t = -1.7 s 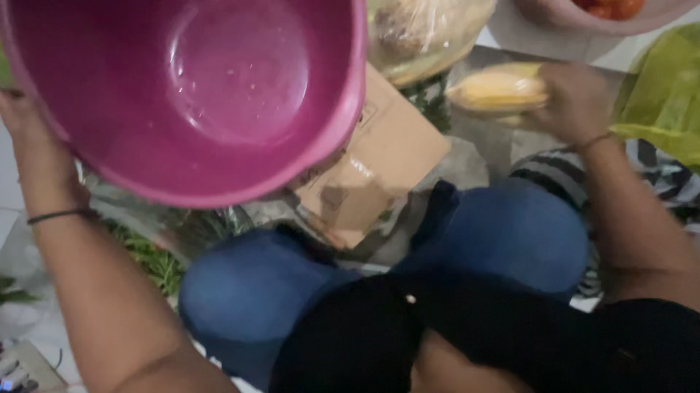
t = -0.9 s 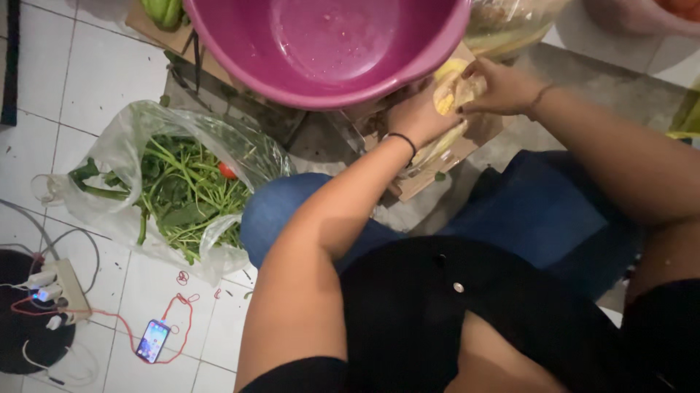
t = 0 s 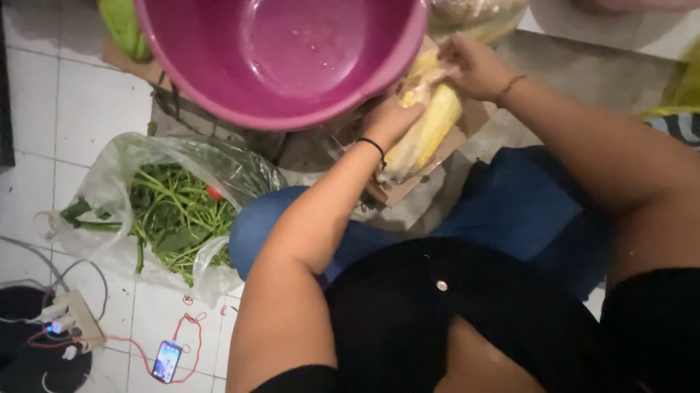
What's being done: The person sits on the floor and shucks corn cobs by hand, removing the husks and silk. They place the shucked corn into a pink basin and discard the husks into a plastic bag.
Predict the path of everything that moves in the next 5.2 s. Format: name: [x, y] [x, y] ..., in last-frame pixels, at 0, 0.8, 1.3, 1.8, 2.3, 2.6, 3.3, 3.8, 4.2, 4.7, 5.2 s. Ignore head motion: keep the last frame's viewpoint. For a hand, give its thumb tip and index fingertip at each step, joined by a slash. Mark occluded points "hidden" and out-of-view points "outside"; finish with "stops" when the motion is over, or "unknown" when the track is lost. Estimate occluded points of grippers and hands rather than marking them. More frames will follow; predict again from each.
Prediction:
clear plastic corn wrapper: [423, 122] [426, 109] [421, 122] [423, 127] [436, 113] [426, 117] [437, 111] [398, 106] stops
short corn cob: [416, 87] [414, 80] [409, 87] [415, 99] [424, 92] [409, 82] [434, 61] [319, 125] [215, 140] [229, 155] [206, 158]
long corn cob: [434, 126] [428, 106] [430, 119] [434, 132] [444, 118] [426, 94] stops
left hand: [424, 104]/[401, 73] [414, 79]/[409, 70] [420, 99]/[396, 60] [415, 117]/[408, 79] [422, 125]/[402, 77] [419, 113]/[394, 76] [407, 99]/[398, 90] [315, 151]/[288, 109] [226, 148]/[211, 137] [213, 153]/[220, 142] [227, 154]/[190, 149]
right hand: [438, 77]/[443, 54] [436, 135]/[436, 130] [446, 111]/[455, 98] [434, 64]/[423, 65] [428, 58]/[418, 52] [430, 57]/[424, 35] [462, 12]/[447, 19] [309, 69]/[289, 76] [186, 114]/[186, 112] [191, 111]/[187, 116] [201, 123]/[197, 128]

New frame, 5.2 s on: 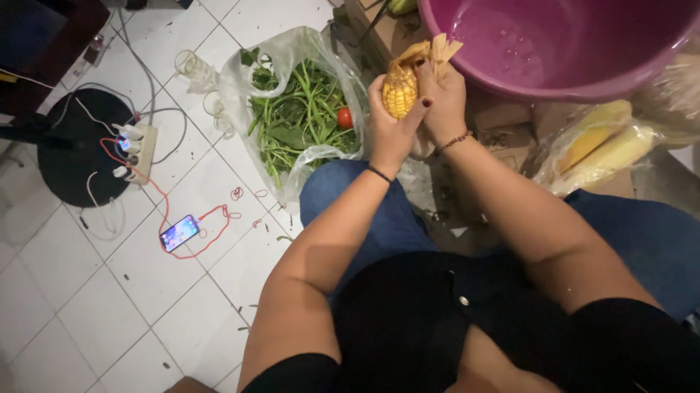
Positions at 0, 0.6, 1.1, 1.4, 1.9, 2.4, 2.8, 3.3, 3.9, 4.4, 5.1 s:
short corn cob: [399, 95] [361, 67] [334, 76] [329, 97] [295, 105] [318, 82] [312, 94] [311, 112] [274, 87] [301, 87] [365, 97]
tan corn husk: hidden [389, 76] [343, 119] [336, 115] [289, 144] [312, 129] [316, 124] [313, 134] [419, 139] stops
plastic bag of green vegetable scraps: [297, 111] [297, 111] [297, 111] [297, 111] [297, 111] [297, 111] [297, 111] [297, 111] [297, 111] [326, 124] [385, 162]
left hand: [424, 103]/[392, 80] [367, 60]/[365, 56] [310, 52]/[322, 60] [308, 56]/[314, 65] [277, 80]/[277, 84] [298, 49]/[288, 45] [287, 56]/[296, 60] [311, 70]/[319, 78] [240, 51]/[250, 52] [272, 48]/[282, 43] [347, 67]/[359, 51]
right hand: [421, 66]/[411, 68] [399, 68]/[393, 63] [360, 57]/[354, 68] [368, 47]/[355, 66] [344, 121]/[343, 134] [332, 130]/[338, 109] [336, 134]/[338, 123] [355, 161]/[358, 153] [338, 157]/[323, 123] [380, 167]/[387, 169] [403, 123]/[398, 92]

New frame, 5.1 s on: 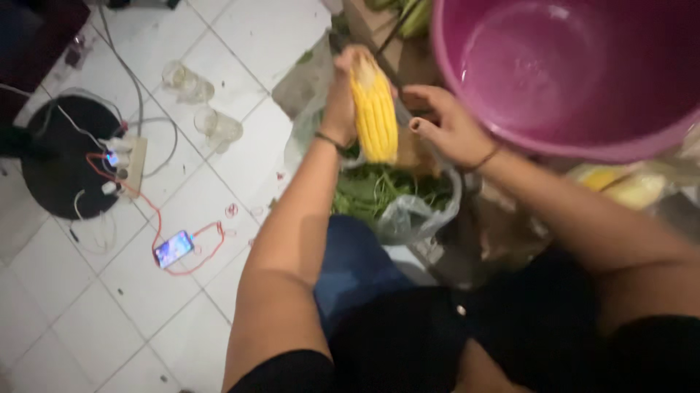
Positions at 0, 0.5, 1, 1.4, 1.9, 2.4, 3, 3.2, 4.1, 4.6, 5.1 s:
short corn cob: [374, 109] [394, 97] [388, 130] [381, 122] [369, 114] [355, 105] [407, 114] [424, 125] [443, 140] stops
left hand: [359, 81]/[370, 67] [380, 91]/[382, 83] [392, 107]/[378, 95] [364, 83]/[372, 83] [332, 70]/[349, 77] [303, 68]/[326, 73] [391, 98]/[392, 90] [394, 99]/[392, 101] [401, 130]/[405, 123] [404, 127]/[405, 123] [396, 123]/[403, 112]
right hand: [409, 136]/[405, 106] [391, 97]/[391, 69] [424, 87]/[412, 101] [403, 145]/[401, 152] [394, 153]/[399, 155] [387, 184]/[384, 159] [430, 115]/[412, 102] [438, 126]/[422, 110] [458, 145]/[448, 125] [459, 141]/[449, 124] [459, 149]/[448, 122]

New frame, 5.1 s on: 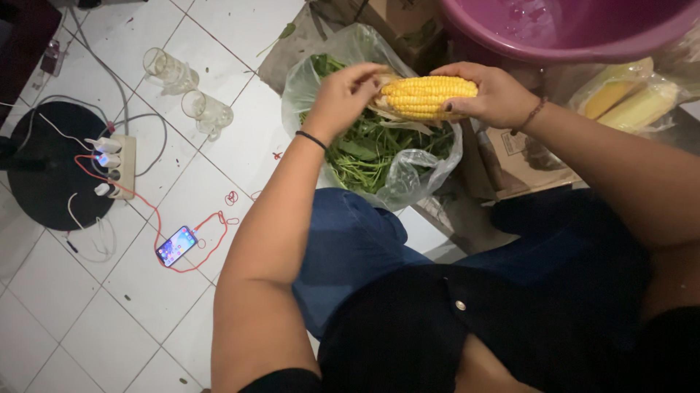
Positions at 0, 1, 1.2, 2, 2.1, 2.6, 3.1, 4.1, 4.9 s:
short corn cob: [428, 97] [409, 87] [382, 86] [351, 96] [363, 96] [365, 99] [362, 92] [350, 75] [400, 45]
left hand: [377, 88]/[383, 74] [388, 109]/[377, 88] [374, 81]/[378, 79] [324, 65]/[339, 61] [339, 65]/[354, 64] [335, 67]/[353, 64] [328, 65]/[344, 64] [343, 61]/[356, 51] [377, 65]/[375, 71]
right hand: [449, 108]/[435, 78] [429, 108]/[419, 70] [391, 103]/[389, 71] [383, 103]/[370, 95] [379, 88]/[366, 87] [373, 111]/[365, 98] [374, 112]/[361, 89] [379, 126]/[375, 116] [406, 73]/[404, 41]

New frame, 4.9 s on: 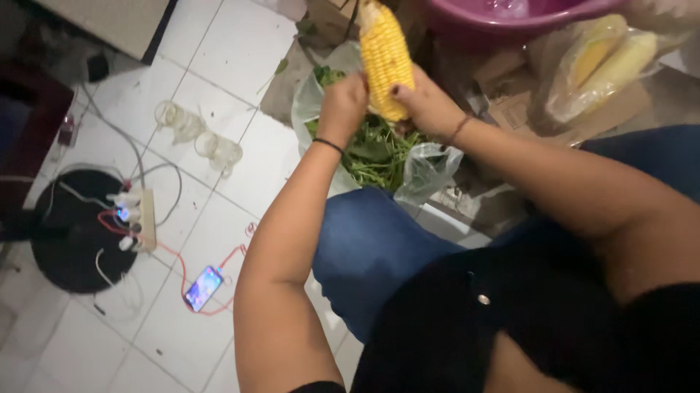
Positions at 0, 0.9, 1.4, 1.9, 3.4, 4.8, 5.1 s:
clear plastic corn wrapper: [591, 71] [591, 71] [591, 71] [591, 71] [571, 96] [595, 71] [595, 71]
short corn cob: [386, 61] [406, 69] outside [522, 25] stops
long corn cob: [604, 75] [604, 75] [604, 75] [604, 75] [613, 66] [396, 69] [400, 64]
left hand: [368, 83]/[367, 88] [362, 48]/[385, 43] [413, 142]/[413, 130] [411, 142]/[414, 118] [534, 145]/[545, 125] [392, 64]/[389, 58] [396, 62]/[393, 60]
right hand: [394, 85]/[389, 58] [414, 105]/[407, 60] outside unknown

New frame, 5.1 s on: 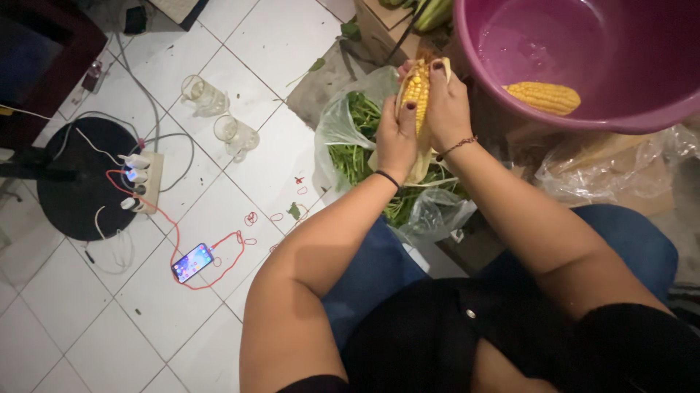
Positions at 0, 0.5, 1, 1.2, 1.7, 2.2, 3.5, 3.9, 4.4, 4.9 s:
long corn cob: [415, 104] [401, 111] [355, 95] [337, 93] [348, 94] [363, 100] [392, 128] [404, 143] [437, 113] [440, 112]
pale yellow-green corn husk: [430, 126] [433, 122] [407, 151] [394, 163] [398, 148] [408, 178] [439, 177] stops
left hand: [411, 104]/[409, 99] [403, 91]/[400, 86] [330, 65]/[345, 64] [308, 66]/[325, 63] [326, 65]/[335, 59] [328, 63]/[351, 62] [356, 81]/[402, 89] [376, 86]/[419, 94] [461, 146]/[430, 105] [464, 155]/[432, 96]
right hand: [437, 66]/[412, 69] [468, 60]/[451, 76] [425, 129]/[417, 143] [398, 169]/[395, 170] [388, 164]/[399, 135] [393, 161]/[394, 149] [415, 137]/[403, 107] [409, 100]/[395, 98] [463, 67]/[450, 74] [482, 65]/[446, 76]

